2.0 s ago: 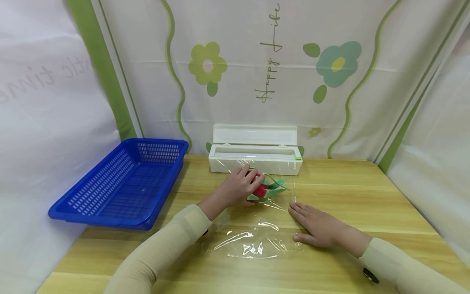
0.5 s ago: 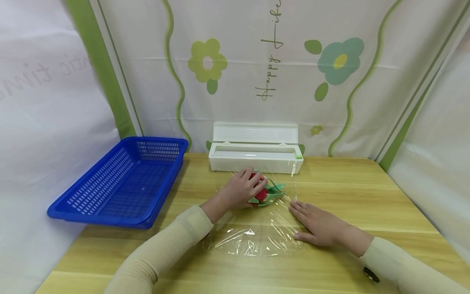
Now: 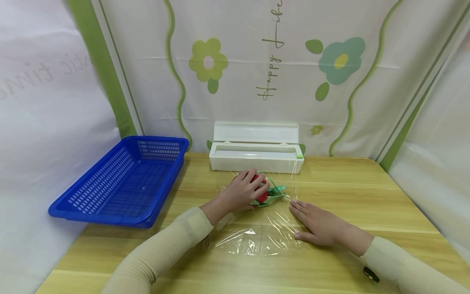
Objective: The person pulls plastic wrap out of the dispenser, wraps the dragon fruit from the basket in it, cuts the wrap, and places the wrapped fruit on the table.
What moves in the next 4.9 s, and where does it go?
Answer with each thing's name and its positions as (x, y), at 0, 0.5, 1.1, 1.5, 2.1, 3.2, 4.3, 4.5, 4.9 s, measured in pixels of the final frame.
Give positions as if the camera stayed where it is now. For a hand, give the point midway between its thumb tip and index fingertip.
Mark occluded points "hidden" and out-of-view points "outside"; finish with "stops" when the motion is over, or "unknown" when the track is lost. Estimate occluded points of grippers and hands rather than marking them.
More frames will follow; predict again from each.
left hand: (262, 198) (263, 202) (264, 203) (263, 205) (254, 206) (220, 222) (214, 248) stops

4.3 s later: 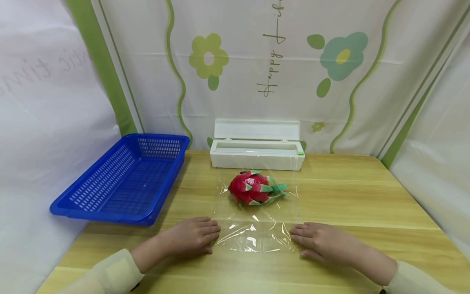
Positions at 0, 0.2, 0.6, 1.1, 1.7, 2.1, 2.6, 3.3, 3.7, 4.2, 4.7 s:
clear plastic wrap sheet: (256, 212) (256, 212) (256, 211) (256, 211) (257, 210) (257, 206) (257, 198) (257, 192) (258, 189) stops
left hand: (216, 245) (215, 246) (214, 245) (214, 243) (212, 237) (211, 224) (213, 206) (213, 187) (216, 178) stops
right hand: (296, 248) (296, 249) (296, 248) (295, 246) (299, 241) (301, 228) (302, 210) (303, 194) (303, 187) (300, 182) (296, 180)

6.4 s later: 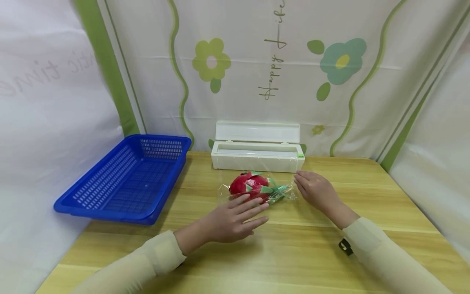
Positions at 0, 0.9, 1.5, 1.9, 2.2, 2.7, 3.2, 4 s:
left hand: (261, 227) (252, 212) (249, 207) stops
right hand: (296, 180) (296, 180) (299, 180) (307, 181) (302, 182) (278, 201) (272, 197) (267, 192)

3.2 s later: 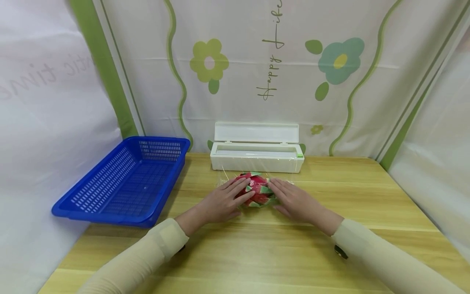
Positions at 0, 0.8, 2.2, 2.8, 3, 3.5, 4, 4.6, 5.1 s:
clear plastic wrap sheet: (257, 188) (257, 185) stops
left hand: (247, 207) (249, 199) (248, 184) (250, 186) (250, 186) (250, 185) (250, 184) (250, 181) (249, 179)
right hand: (272, 198) (267, 192) (263, 185) (265, 184) (265, 185) (265, 187) stops

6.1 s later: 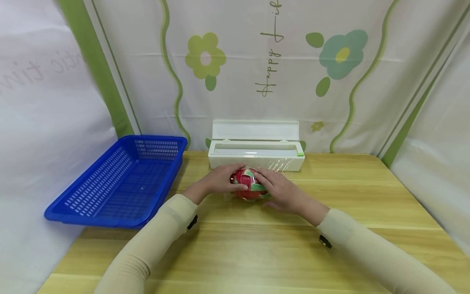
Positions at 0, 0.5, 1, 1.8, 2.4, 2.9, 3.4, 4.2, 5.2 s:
red and green dragon fruit: (252, 184) (250, 183) (249, 183) (249, 183) (250, 183) (251, 184) (251, 184) (254, 179) (254, 175)
left hand: (246, 177) (245, 176) (240, 181) (245, 188) (247, 184) (246, 184) (247, 184) (249, 177) (247, 169)
right hand: (259, 192) (255, 187) (254, 187) (255, 186) (256, 185) (258, 184) (258, 184) (260, 180) (264, 174)

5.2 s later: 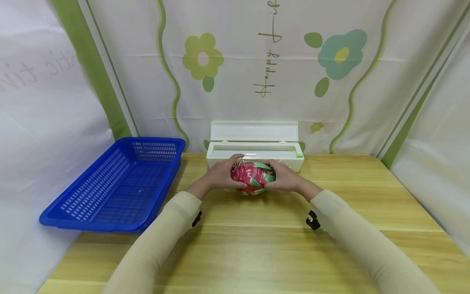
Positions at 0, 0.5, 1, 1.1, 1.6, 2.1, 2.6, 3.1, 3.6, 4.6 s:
red and green dragon fruit: (253, 176) (254, 176) (257, 178) (257, 178) (257, 179) (256, 183) (256, 185) (259, 187) stops
clear plastic wrap sheet: (253, 174) (255, 174) (257, 174) (257, 174) (257, 176) (256, 180) (257, 181) (261, 183) stops
left hand: (245, 171) (247, 171) (250, 171) (250, 171) (250, 174) (251, 179) (250, 181) (250, 176) (257, 165) (282, 155)
right hand: (263, 176) (262, 175) (264, 175) (264, 176) (265, 178) (266, 182) (266, 184) (270, 182) (282, 169) (297, 158)

